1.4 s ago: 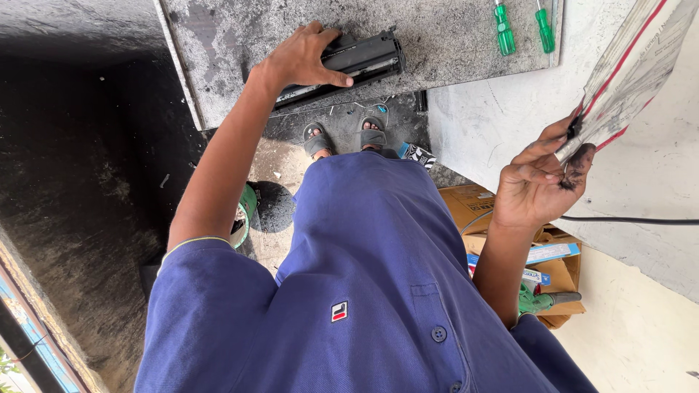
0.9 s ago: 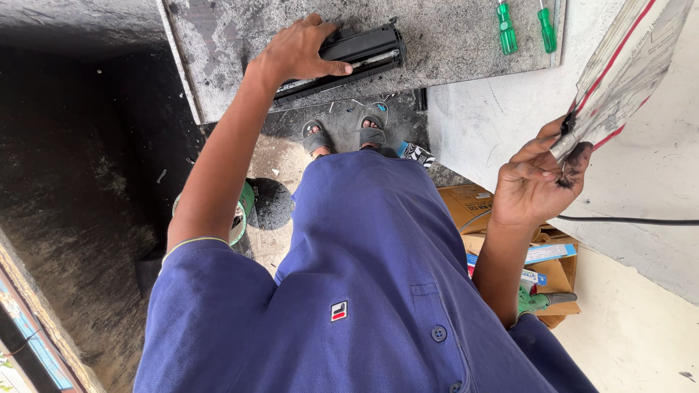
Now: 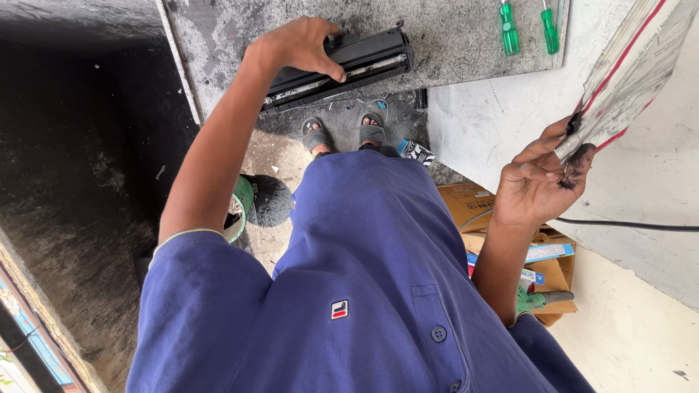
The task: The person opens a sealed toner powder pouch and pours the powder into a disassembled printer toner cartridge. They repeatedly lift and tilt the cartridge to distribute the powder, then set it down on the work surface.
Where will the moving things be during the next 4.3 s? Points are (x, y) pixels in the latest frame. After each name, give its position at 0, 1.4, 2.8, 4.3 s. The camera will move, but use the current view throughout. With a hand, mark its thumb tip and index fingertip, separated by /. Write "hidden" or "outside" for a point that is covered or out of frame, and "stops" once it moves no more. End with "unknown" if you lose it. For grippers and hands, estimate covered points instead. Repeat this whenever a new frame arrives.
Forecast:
black toner cartridge: (336, 70) (346, 81) (348, 77) (338, 82)
red and silver toner pouch: (633, 71) (476, 38) (430, 67) (429, 29)
left hand: (335, 81)/(333, 32) (366, 54)/(310, 44) (369, 55)/(279, 31) (344, 36)/(275, 24)
right hand: (591, 151)/(577, 125) (486, 88)/(471, 66) (412, 131)/(416, 117) (404, 71)/(401, 57)

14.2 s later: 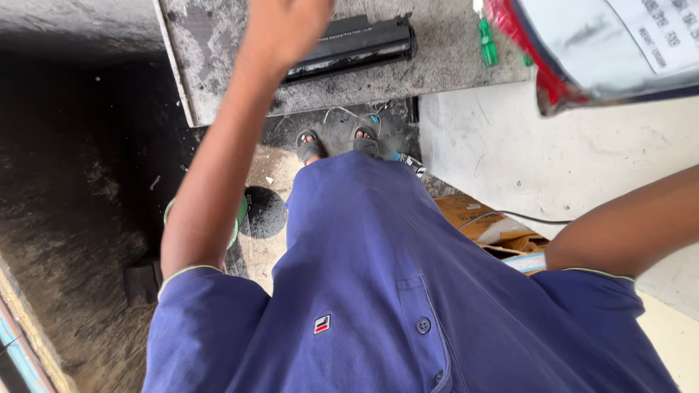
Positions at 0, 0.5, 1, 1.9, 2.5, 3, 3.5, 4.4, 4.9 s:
black toner cartridge: (344, 48) (344, 48) (344, 48) (360, 64) (357, 63) (358, 61) (354, 73) (346, 70) (353, 61)
red and silver toner pouch: (606, 46) (457, 38) (462, 73) (513, 133) stops
left hand: outside outside/(264, 15) (307, 14)/outside (358, 88)/(355, 34) (355, 90)/(354, 33) (356, 91)/(354, 29) (349, 88)/(343, 51) (341, 80)/(337, 45) (351, 70)/(349, 33)
right hand: (491, 43)/(491, 46) (481, 43)/(488, 50) (507, 61)/(513, 80) (566, 139)/(564, 167) (566, 139)/(563, 165) stops

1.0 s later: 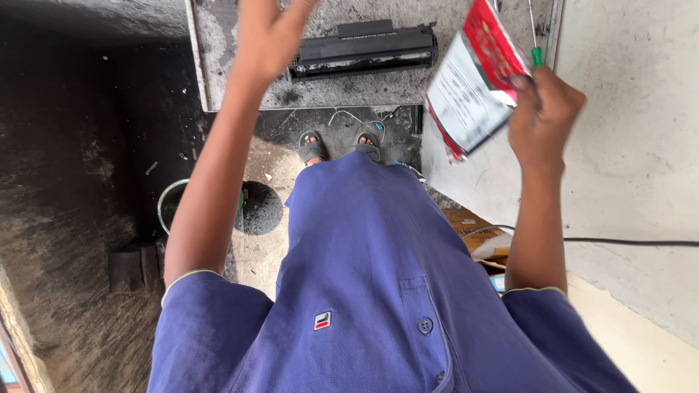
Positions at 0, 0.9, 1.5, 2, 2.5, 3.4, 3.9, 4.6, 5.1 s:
black toner cartridge: (363, 50) (373, 62) (370, 62) (371, 60) (367, 71) (358, 68) (366, 59) (390, 57) (390, 57)
red and silver toner pouch: (475, 82) (519, 145) (520, 144) (521, 140) (520, 142) (522, 141) (521, 141) (494, 151) (507, 127)
left hand: (328, 7)/outside (367, 87)/(370, 32) (364, 89)/(369, 31) (366, 90)/(370, 28) (360, 86)/(357, 48) (352, 77)/(351, 42) (362, 68)/(363, 31) (502, 125)/(524, 102) (496, 98)/(518, 89)
right hand: (521, 74)/(525, 93) (570, 156)/(564, 183) (570, 156)/(564, 181) (570, 153)/(566, 178) (569, 154)/(564, 179) (572, 150)/(567, 175) (571, 151)/(566, 177) (527, 145)/(531, 156) (539, 153)/(640, 144)

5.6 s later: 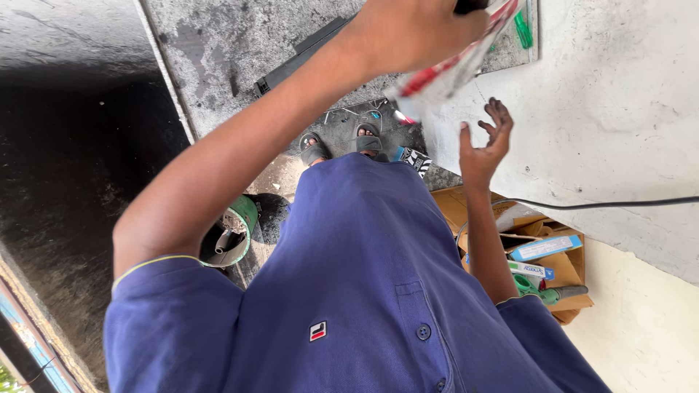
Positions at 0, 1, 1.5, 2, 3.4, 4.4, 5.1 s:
black toner cartridge: (309, 52) (309, 52) (309, 52) (309, 52) (337, 45) (346, 42) (342, 41)
red and silver toner pouch: (495, 78) (563, 38) (555, 30) (561, 52) (426, 49) (395, 52) (387, 40)
right hand: (463, 124)/(501, 99) (516, 93)/(483, 32) (473, 87)/(446, 49) (528, 109)/(506, 61) (442, 97)/(461, 78) (390, 109)/(430, 73) (370, 99)/(417, 44)

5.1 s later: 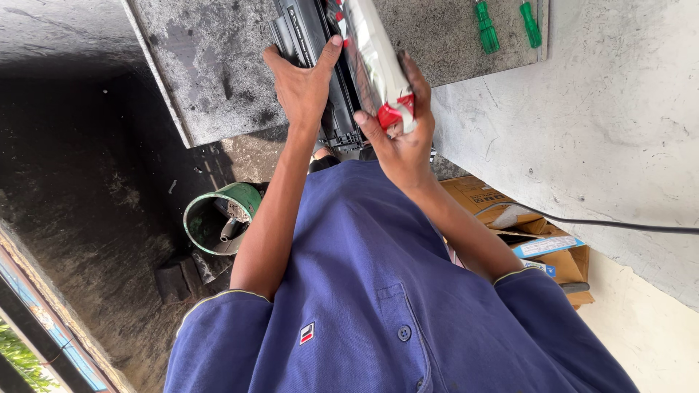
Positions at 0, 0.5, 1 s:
black toner cartridge: (325, 63) (314, 59) (286, 45)
red and silver toner pouch: (375, 57) (371, 32) (362, 4)
left hand: (339, 44)/(280, 47) (326, 27)/(261, 29) outside/(261, 8)
right hand: (359, 117)/(406, 61) (355, 47)/outside outside/(382, 8)

